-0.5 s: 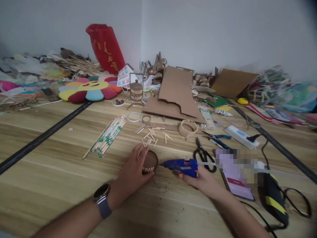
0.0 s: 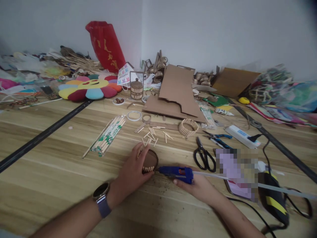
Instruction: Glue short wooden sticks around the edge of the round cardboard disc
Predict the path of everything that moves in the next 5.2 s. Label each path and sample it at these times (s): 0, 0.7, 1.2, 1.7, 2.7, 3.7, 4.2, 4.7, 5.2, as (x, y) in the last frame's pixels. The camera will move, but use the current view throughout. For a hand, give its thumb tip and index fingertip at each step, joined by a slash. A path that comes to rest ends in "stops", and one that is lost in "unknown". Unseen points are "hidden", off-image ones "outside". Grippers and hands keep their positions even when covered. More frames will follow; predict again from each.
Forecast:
blue hot glue gun: (178, 173) (177, 174) (177, 174) (177, 174) (171, 189) stops
short wooden stick: (165, 138) (165, 138) (165, 138) (165, 138) (165, 138) (165, 139) (158, 168) (156, 169) (155, 169)
right hand: (173, 179)/(172, 178) (171, 179)/(173, 181) (170, 179)/(173, 181) (171, 178)/(175, 182) (182, 163)/(190, 172) (169, 142)/(166, 139) (163, 169)/(157, 171) (158, 170)/(154, 173) (156, 168)/(154, 172)

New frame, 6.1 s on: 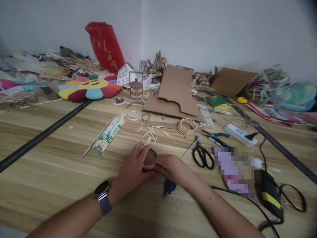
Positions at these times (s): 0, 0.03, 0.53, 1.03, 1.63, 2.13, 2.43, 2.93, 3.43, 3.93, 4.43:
blue hot glue gun: (170, 186) (170, 186) (170, 186) (177, 176) (177, 173) (183, 170) (179, 170) (175, 173) stops
left hand: (150, 169)/(150, 145) (150, 168)/(150, 145) (148, 166)/(146, 142) (148, 163)/(145, 141) (146, 163)/(145, 140) (146, 164)/(144, 140) stops
right hand: (155, 166)/(154, 170) (155, 166)/(154, 170) (168, 166)/(170, 167) (194, 184)/(188, 180) (187, 178)/(179, 172) (178, 181)/(177, 179) (172, 178)/(169, 175) (168, 180)/(168, 178) stops

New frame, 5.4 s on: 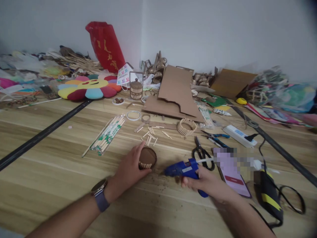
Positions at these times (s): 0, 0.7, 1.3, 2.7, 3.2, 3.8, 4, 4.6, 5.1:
blue hot glue gun: (184, 170) (169, 190) stops
short wooden stick: (156, 141) (156, 141) (154, 141) (155, 167) (153, 167) hidden hidden hidden hidden
right hand: (180, 180)/(180, 183) (171, 150)/(169, 152) (156, 142)/(153, 142) (159, 169)/(149, 160) (157, 169)/(149, 164) (155, 165)/(148, 166) (154, 166)/(148, 168) (154, 168)/(149, 167) (160, 164)/(156, 164)

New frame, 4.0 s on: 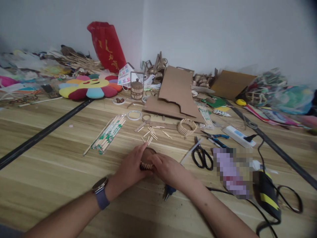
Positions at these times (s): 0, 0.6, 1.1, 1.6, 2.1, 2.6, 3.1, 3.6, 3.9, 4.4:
blue hot glue gun: (169, 190) (169, 190) (169, 190) (169, 190) (179, 178) (181, 168) (185, 165) (178, 172) (177, 173) (176, 174)
right hand: (155, 165)/(149, 167) (154, 167)/(149, 166) (160, 163)/(157, 163) (183, 174)/(188, 178) (193, 183)/(185, 178) (191, 175)/(183, 168) (178, 176)/(176, 174) (171, 178)/(170, 173) (170, 179)/(169, 174) (168, 179)/(169, 177)

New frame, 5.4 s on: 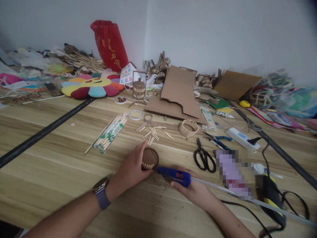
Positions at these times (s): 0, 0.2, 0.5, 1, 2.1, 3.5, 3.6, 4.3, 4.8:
blue hot glue gun: (176, 175) (176, 175) (179, 172) (181, 182) (169, 188) stops
short wooden stick: hidden hidden hidden hidden (153, 136) (155, 167) stops
right hand: (169, 180)/(171, 180) (169, 180)/(171, 180) (171, 176)/(171, 176) (181, 178)/(188, 189) (158, 143)/(154, 146) (155, 169)/(153, 170) (155, 169)/(153, 171) (155, 169)/(155, 172) (155, 169)/(152, 169)

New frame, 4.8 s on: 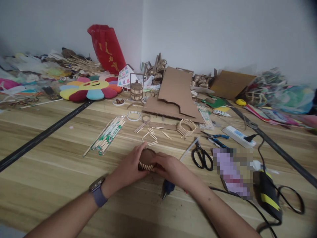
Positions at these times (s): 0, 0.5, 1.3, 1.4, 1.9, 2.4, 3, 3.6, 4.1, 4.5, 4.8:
blue hot glue gun: (168, 188) (168, 188) (180, 179) (183, 178) (181, 176) (177, 176) (176, 177) (175, 177) (175, 178) stops
right hand: (154, 169)/(150, 169) (186, 173)/(188, 176) (191, 185)/(188, 180) (190, 187)/(187, 180) (173, 181)/(177, 182) (170, 182)/(174, 184) (167, 182)/(172, 184) (167, 183)/(172, 184) (167, 183)/(174, 186) (167, 185)/(175, 185) (168, 183)/(175, 183)

